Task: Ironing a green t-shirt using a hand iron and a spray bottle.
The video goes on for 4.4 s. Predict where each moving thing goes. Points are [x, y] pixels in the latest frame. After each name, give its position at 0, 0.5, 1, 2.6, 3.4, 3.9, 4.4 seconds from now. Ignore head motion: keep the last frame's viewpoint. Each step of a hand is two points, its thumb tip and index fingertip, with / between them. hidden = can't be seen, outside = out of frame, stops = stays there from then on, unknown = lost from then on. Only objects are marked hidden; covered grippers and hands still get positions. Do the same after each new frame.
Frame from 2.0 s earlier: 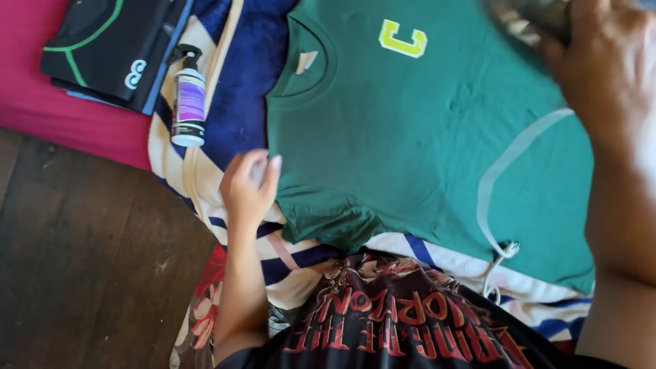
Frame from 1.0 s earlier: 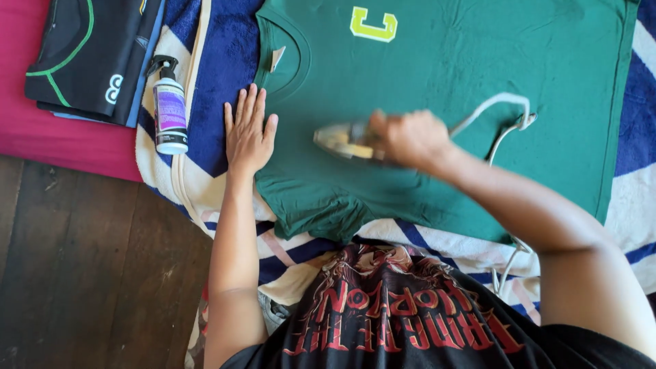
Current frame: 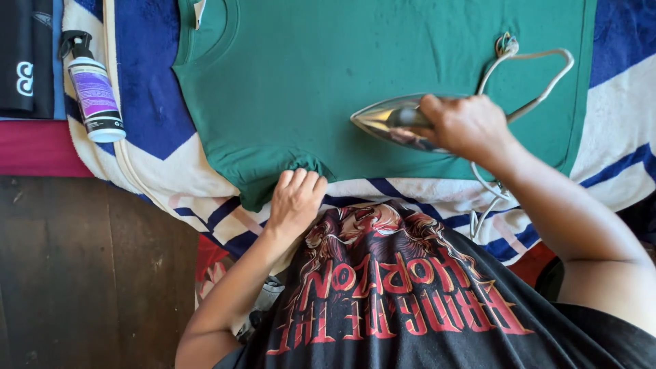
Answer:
silver clothes iron with dark handle: [410, 123] [393, 146] [383, 147] [523, 44] [581, 71] [525, 142] [543, 157]
left hand: [319, 187]/[323, 177] [317, 189]/[320, 181] [293, 151]/[286, 146] [200, 67]/[191, 45] stops
right hand: [401, 133]/[435, 114] [395, 167]/[403, 155] [396, 159]/[415, 137] [544, 21]/[542, 28] [561, 92]/[595, 81] [517, 165]/[531, 151] [535, 175]/[563, 170]

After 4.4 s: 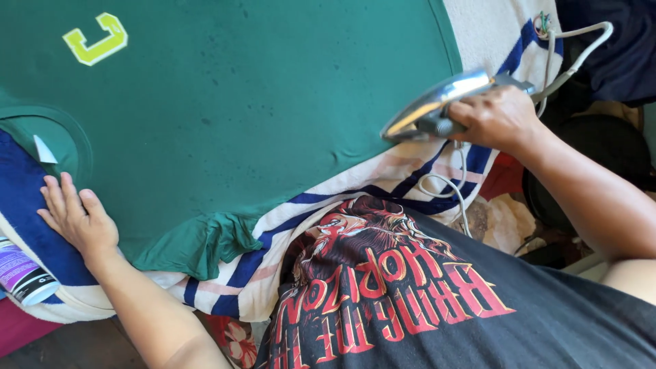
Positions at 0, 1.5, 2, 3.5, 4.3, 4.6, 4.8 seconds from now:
silver clothes iron with dark handle: [443, 108] [421, 72] [355, 142] [295, 164] [362, 85] [487, 50] [410, 41]
left hand: [86, 190]/[66, 174] [263, 223]/[252, 219] [257, 224]/[254, 222] [255, 226]/[253, 225] [257, 227]/[254, 226] [257, 229]/[254, 229] [194, 213]/[184, 211]
right hand: [445, 127]/[464, 112] [421, 80]/[453, 64] [357, 165]/[364, 151] [302, 180]/[296, 167] [365, 86]/[395, 77] [488, 42]/[518, 39] [401, 40]/[423, 28]

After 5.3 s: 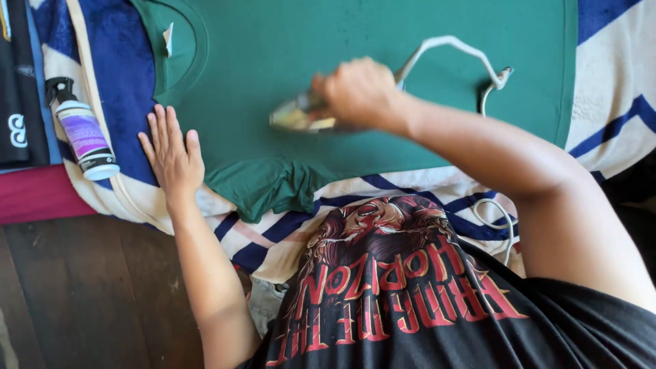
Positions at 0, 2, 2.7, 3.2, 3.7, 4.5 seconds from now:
silver clothes iron with dark handle: [318, 113] hidden outside outside outside outside
left hand: [192, 133]/[168, 109] [171, 16]/outside [142, 21]/outside [139, 15]/outside [161, 14]/outside [184, 16]/outside

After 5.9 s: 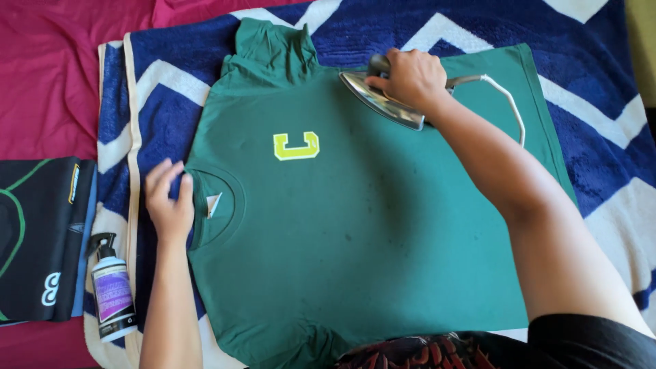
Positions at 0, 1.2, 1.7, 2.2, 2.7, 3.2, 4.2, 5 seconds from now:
silver clothes iron with dark handle: [383, 96] [399, 70] [377, 96] [332, 101] [332, 107] [333, 99] [415, 77] [388, 92]
left hand: [197, 174]/[192, 162] [307, 51]/[299, 43] [305, 56]/[299, 42] [214, 134]/[209, 110] [216, 134]/[209, 111] [213, 131]/[209, 108] [221, 140]/[215, 115] [223, 134]/[217, 111]
right hand: [365, 82]/[391, 65] [383, 66]/[407, 44] [368, 101]/[385, 76] [317, 104]/[332, 76] [310, 107]/[328, 79] [313, 97]/[331, 70] [406, 75]/[427, 54] [374, 95]/[387, 70]

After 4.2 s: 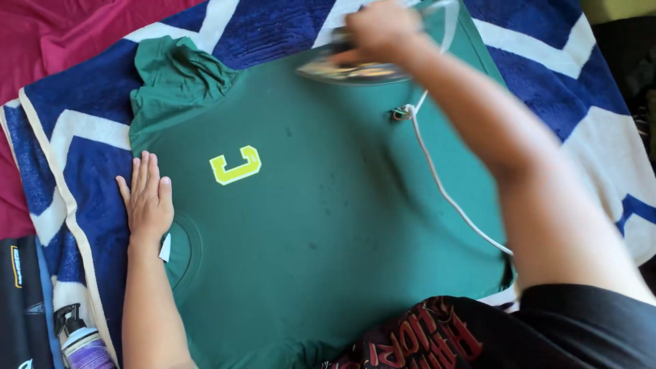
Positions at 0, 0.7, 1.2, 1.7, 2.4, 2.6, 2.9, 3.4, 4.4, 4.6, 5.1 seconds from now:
silver clothes iron with dark handle: [351, 64] [328, 85] [362, 209] [328, 103] [312, 150] [311, 223] [296, 244] [351, 152] [457, 136] [471, 132] [432, 141]
left hand: [166, 179]/[152, 154] [166, 172]/[153, 149] [167, 177]/[154, 158] [193, 240]/[178, 216] [198, 239]/[176, 218] [195, 241]/[174, 220] [199, 243]/[178, 222] [201, 245]/[182, 224] [216, 254]/[196, 233] stops
right hand: [340, 64]/[358, 35] [313, 93]/[321, 61] [357, 230]/[370, 197] [305, 94]/[323, 89] [293, 152]/[308, 125] [302, 233]/[313, 203] [286, 255]/[306, 223] [336, 156]/[352, 125] [455, 107]/[468, 108] [462, 111]/[486, 104] unknown

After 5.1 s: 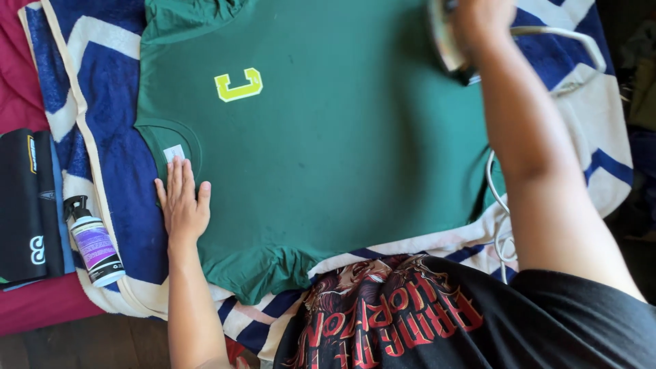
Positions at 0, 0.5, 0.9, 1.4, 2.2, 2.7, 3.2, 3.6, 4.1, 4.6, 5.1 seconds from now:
silver clothes iron with dark handle: [451, 85] [406, 90] [405, 119] [487, 124] [499, 181] [499, 188] [447, 213] [608, 140] [581, 51] [570, 52] [571, 51]
left hand: [205, 184]/[184, 160] [206, 186]/[186, 163] [205, 183]/[188, 163] [205, 180]/[187, 160] [204, 179]/[186, 159] [205, 180]/[189, 160] [197, 185]/[176, 164] [197, 186]/[173, 165] [196, 185]/[174, 164] [196, 186]/[174, 165] [184, 189]/[159, 172]

